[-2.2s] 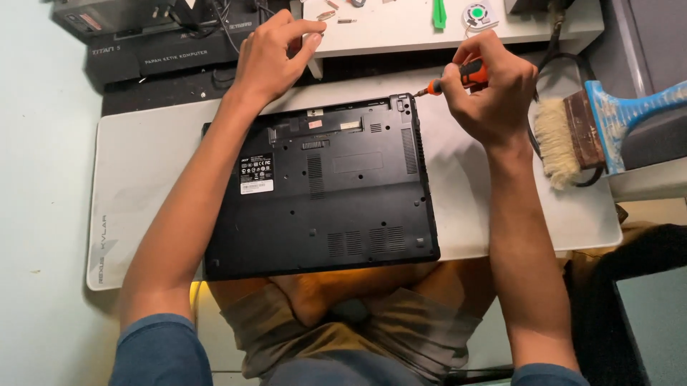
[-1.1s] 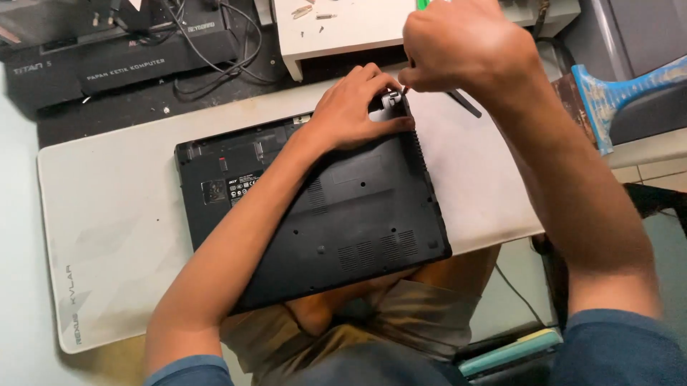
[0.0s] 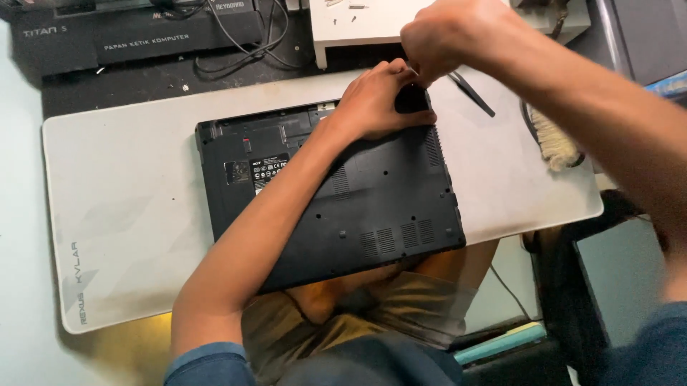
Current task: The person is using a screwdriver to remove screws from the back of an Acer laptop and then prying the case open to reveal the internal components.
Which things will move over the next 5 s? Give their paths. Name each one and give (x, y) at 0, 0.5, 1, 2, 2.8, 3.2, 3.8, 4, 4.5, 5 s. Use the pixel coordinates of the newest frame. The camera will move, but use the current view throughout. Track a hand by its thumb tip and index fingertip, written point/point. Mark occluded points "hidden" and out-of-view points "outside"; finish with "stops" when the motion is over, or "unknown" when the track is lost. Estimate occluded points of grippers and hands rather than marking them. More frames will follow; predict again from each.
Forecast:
left hand: (433, 119)/(423, 83) (434, 119)/(420, 86) (431, 121)/(408, 94) (437, 123)/(420, 92) (431, 123)/(416, 83) (436, 123)/(417, 93) (432, 126)/(415, 93) (432, 126)/(414, 95) (431, 125)/(409, 95) (435, 123)/(415, 92)
right hand: (429, 82)/(440, 73) (430, 78)/(443, 81) (430, 74)/(454, 76) (446, 70)/(459, 81) (423, 95)/(443, 96) (439, 71)/(433, 91) (442, 79)/(449, 90) (457, 76)/(454, 89) (429, 70)/(434, 76) (428, 77)/(434, 86)

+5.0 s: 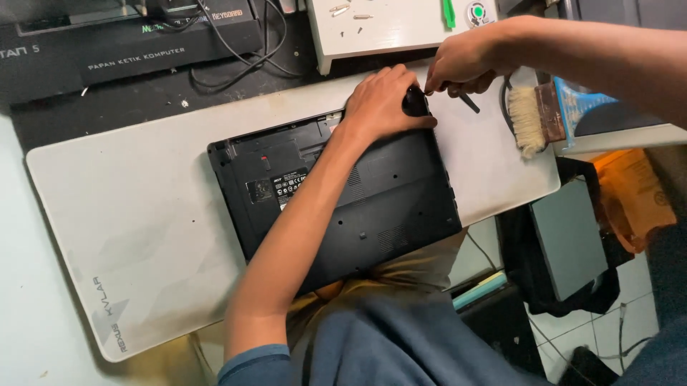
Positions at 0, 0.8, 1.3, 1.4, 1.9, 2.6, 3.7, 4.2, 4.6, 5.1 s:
orange and black screwdriver: (442, 86) (444, 83) (445, 82) (450, 78) (446, 68) (458, 67) (449, 70) (475, 56) (487, 57) (475, 89)
left hand: (435, 127)/(415, 95) (437, 127)/(412, 94) (438, 126)/(419, 94) (440, 126)/(420, 93) (441, 125)/(419, 94) (440, 125)/(423, 94) (441, 125)/(423, 93) (442, 125)/(422, 93) (438, 84)/(436, 86) (340, 32)/(341, 40)
right hand: (432, 86)/(438, 96) (433, 79)/(454, 86) (441, 54)/(466, 65) (443, 73)/(459, 71) (427, 74)/(450, 62) (434, 70)/(453, 56) (448, 77)/(446, 59) (476, 69)/(473, 49) (489, 61)/(493, 47) (476, 90)/(481, 83)

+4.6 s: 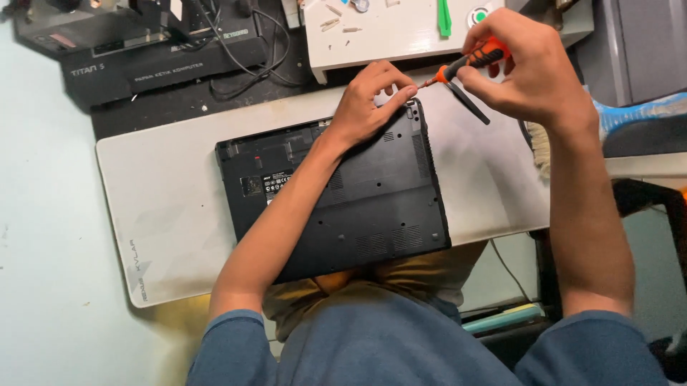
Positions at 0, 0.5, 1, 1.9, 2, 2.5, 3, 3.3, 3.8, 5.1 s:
orange and black screwdriver: (465, 64) (471, 96) (472, 101) (469, 101) (472, 103) (473, 102) (475, 102) (491, 110) (505, 221) hidden
left hand: (414, 92)/(414, 93) (319, 44)/(319, 51) (332, 48)/(333, 52) (368, 177)/(352, 142) (369, 181)/(345, 144) (358, 157)/(344, 144) (356, 156)/(344, 144) (358, 155)/(345, 145) (363, 162)/(346, 151) (444, 251)/(447, 194)
right hand: (467, 68)/(471, 54) (471, 97)/(480, 90) (470, 99)/(480, 92) (479, 84)/(486, 87) (477, 85)/(484, 88) (479, 88)/(485, 91) (485, 89)/(491, 90) (506, 105)/(515, 101) (506, 206)/(516, 197) (440, 241)/(456, 225)

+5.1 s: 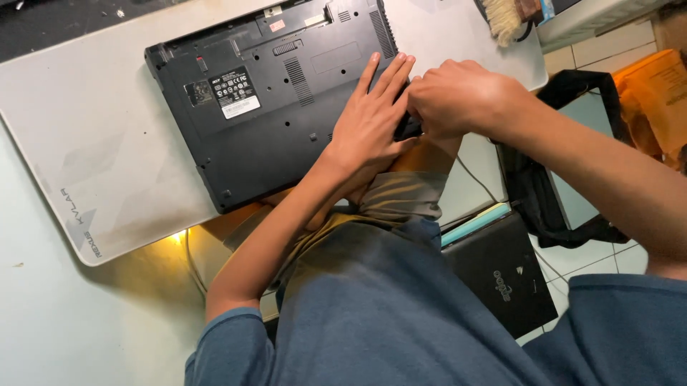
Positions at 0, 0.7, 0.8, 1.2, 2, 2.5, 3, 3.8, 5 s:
right hand: (420, 128)/(432, 110) (430, 113)/(443, 116) (431, 112)/(446, 118) (426, 101)/(417, 101) (424, 103)/(431, 87) (430, 121)/(434, 107) (417, 114)/(438, 91) (428, 122)/(447, 108) (424, 126)/(445, 103)

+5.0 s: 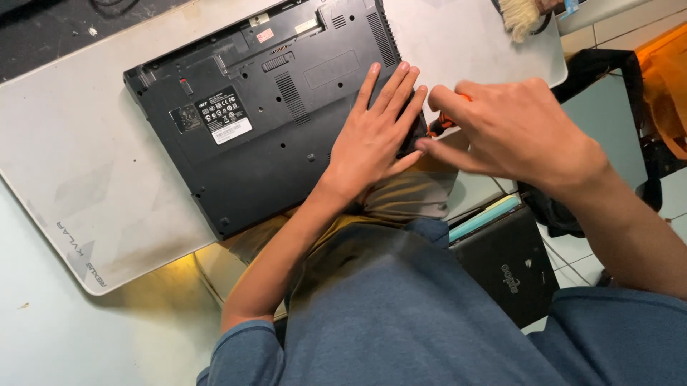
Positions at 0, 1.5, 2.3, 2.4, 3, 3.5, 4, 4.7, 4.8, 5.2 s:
orange and black screwdriver: (444, 121) (457, 123) (473, 118) (483, 112) outside (454, 9) (372, 98) (207, 246) (198, 258) (276, 179)
left hand: (428, 149)/(427, 85) (430, 148)/(429, 85) (430, 149)/(429, 86) (433, 148)/(432, 89) outside outside (201, 183)/(182, 151) (207, 228)/(185, 192) stops
right hand: (429, 137)/(452, 111) (432, 136)/(453, 108) (476, 125)/(472, 114) (483, 118)/(483, 104) (457, 1)/outside (457, 3)/outside (376, 86)/(380, 84) (197, 250)/(200, 242) (196, 255)/(195, 248) (239, 237)/(240, 231)

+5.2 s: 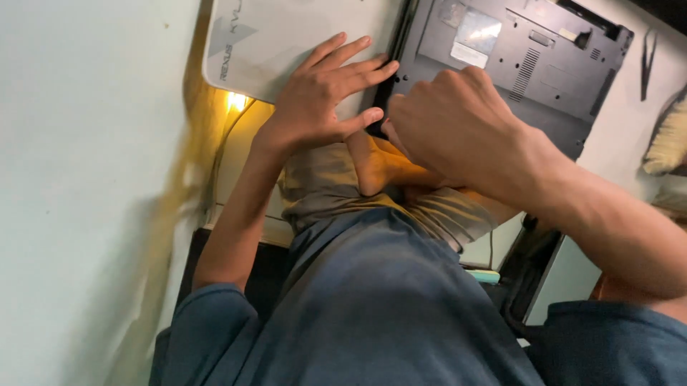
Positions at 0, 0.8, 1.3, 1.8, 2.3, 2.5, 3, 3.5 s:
orange and black screwdriver: (486, 121) (623, 109) (614, 122) (641, 135) (662, 198) (673, 176) outside outside
black laptop bottom cover: (505, 75) (505, 75) (509, 72) (534, 75) (564, 129) (514, 99) outside outside
left hand: (380, 111)/(398, 66) (386, 100)/(387, 64) (424, 90)/(404, 38) (439, 99)/(415, 37) (406, 167)/(389, 143) (335, 161)/(299, 153) (207, 99)/(168, 103) (216, 96)/(193, 113)
right hand: (404, 142)/(420, 138) (625, 117)/(620, 102) (617, 124)/(605, 123) (649, 134)/(632, 130) (657, 212)/(653, 184) (665, 180)/(646, 159) outside outside

